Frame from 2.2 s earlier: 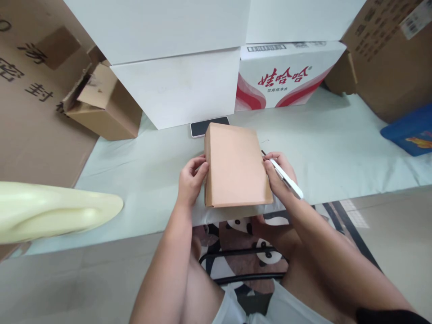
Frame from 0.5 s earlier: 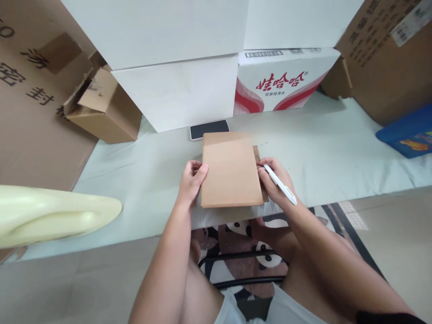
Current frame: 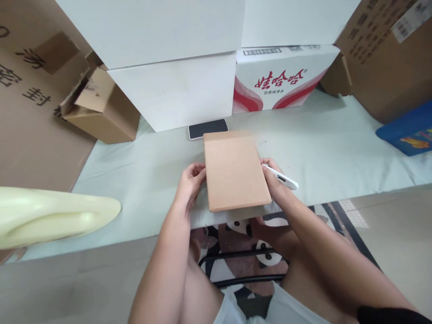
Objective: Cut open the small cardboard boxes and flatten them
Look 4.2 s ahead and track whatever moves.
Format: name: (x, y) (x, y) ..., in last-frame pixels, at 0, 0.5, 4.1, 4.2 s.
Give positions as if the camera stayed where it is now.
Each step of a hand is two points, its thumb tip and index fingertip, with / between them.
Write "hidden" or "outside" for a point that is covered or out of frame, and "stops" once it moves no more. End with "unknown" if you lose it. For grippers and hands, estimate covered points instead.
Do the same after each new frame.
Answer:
small brown cardboard box: (236, 170) (234, 171) (242, 164) (239, 159)
white utility knife: (281, 177) (278, 180) hidden (281, 208)
left hand: (212, 167)/(205, 168) (207, 171)/(200, 161) (249, 199)/(225, 167) (234, 191)/(216, 165)

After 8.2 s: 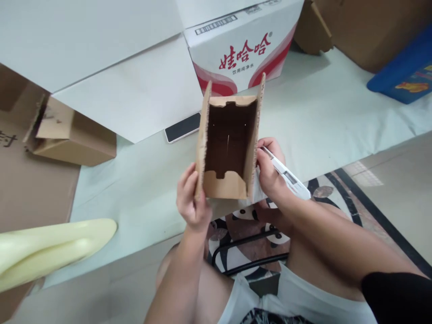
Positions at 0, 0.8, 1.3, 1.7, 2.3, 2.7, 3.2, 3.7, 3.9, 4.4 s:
small brown cardboard box: (229, 144) (187, 138) (198, 143) (181, 144) (189, 146) (190, 148) (192, 149) (192, 149) (190, 147) (180, 144)
white utility knife: (286, 174) (272, 178) (269, 179) (267, 189) (275, 198) (272, 199) (269, 199) (267, 199) (268, 199) (270, 188)
left hand: (202, 190)/(199, 174) (178, 179)/(179, 167) (183, 176)/(186, 164) (167, 166)/(185, 155) unknown
right hand: (255, 148)/(258, 149) (245, 155)/(247, 154) (242, 158)/(241, 156) (234, 172)/(232, 169) (238, 178)/(236, 176) (237, 180)/(236, 179) (235, 179)/(236, 180) (234, 178)/(236, 178) (235, 177)/(236, 178) (239, 172)/(245, 161)

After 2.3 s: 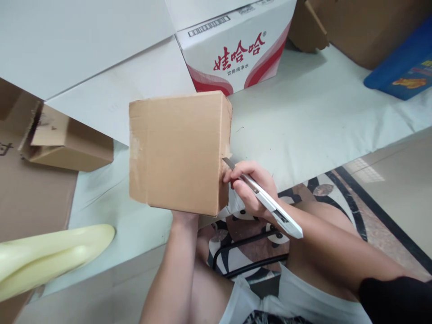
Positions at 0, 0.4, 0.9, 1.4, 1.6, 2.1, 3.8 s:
small brown cardboard box: (181, 152) (184, 153) (186, 154) (186, 153) (184, 152) (176, 148) (167, 153)
white utility knife: (269, 202) (266, 204) (263, 204) (262, 203) (263, 203) (264, 192) (254, 191)
right hand: (232, 182)/(230, 181) (231, 185)/(229, 184) (229, 183)/(230, 185) (229, 182)/(230, 182) (230, 181)/(231, 182) (232, 176)/(240, 164) (222, 176)/(237, 167)

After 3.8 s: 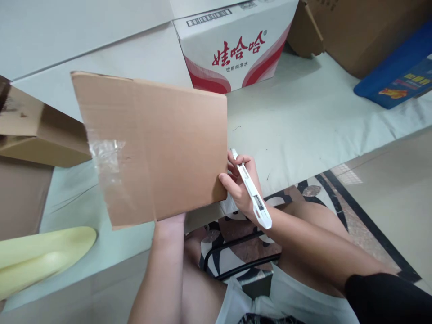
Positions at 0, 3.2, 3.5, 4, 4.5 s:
small brown cardboard box: (161, 148) (188, 122) (189, 126) (189, 129) (184, 129)
white utility knife: (252, 192) (259, 171) (258, 172) (262, 172) (255, 182)
right hand: (219, 175)/(235, 167) (231, 158)/(239, 156) (231, 158)/(240, 156) (242, 152)/(243, 153) (233, 160)/(235, 164)

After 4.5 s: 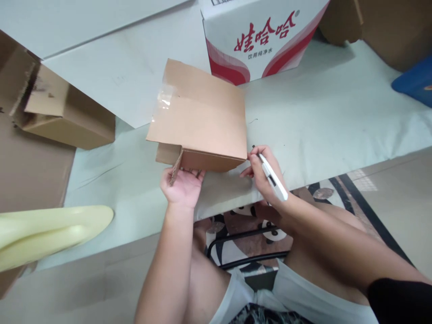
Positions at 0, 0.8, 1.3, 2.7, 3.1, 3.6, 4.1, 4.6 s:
white utility knife: (271, 176) (266, 180) (266, 179) (261, 187) (262, 183) (263, 182) (263, 182) (258, 190)
right hand: (250, 152)/(251, 157) (242, 158)/(245, 164) (242, 158)/(245, 163) (236, 171)/(243, 170) (239, 168)/(246, 164) (239, 167)/(246, 164) (239, 168)/(246, 165) (236, 175)/(243, 171)

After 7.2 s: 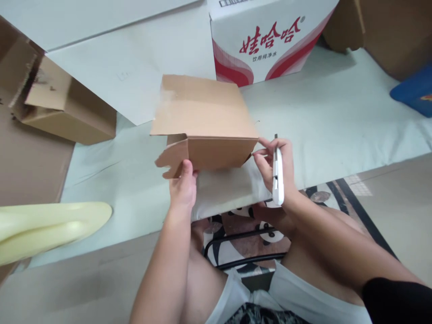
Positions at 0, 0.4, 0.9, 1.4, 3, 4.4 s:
small brown cardboard box: (206, 122) (222, 122) (230, 116) (198, 124) (227, 119) (227, 119)
white utility knife: (277, 174) (286, 183) (280, 177) (290, 175) (298, 159) (296, 160)
left hand: (186, 161)/(187, 150) (197, 165)/(197, 157) unknown
right hand: (253, 156)/(268, 151) (258, 163)/(274, 161) (253, 161)/(266, 153) (268, 152)/(278, 150) (270, 143)/(278, 146) (270, 142)/(276, 147)

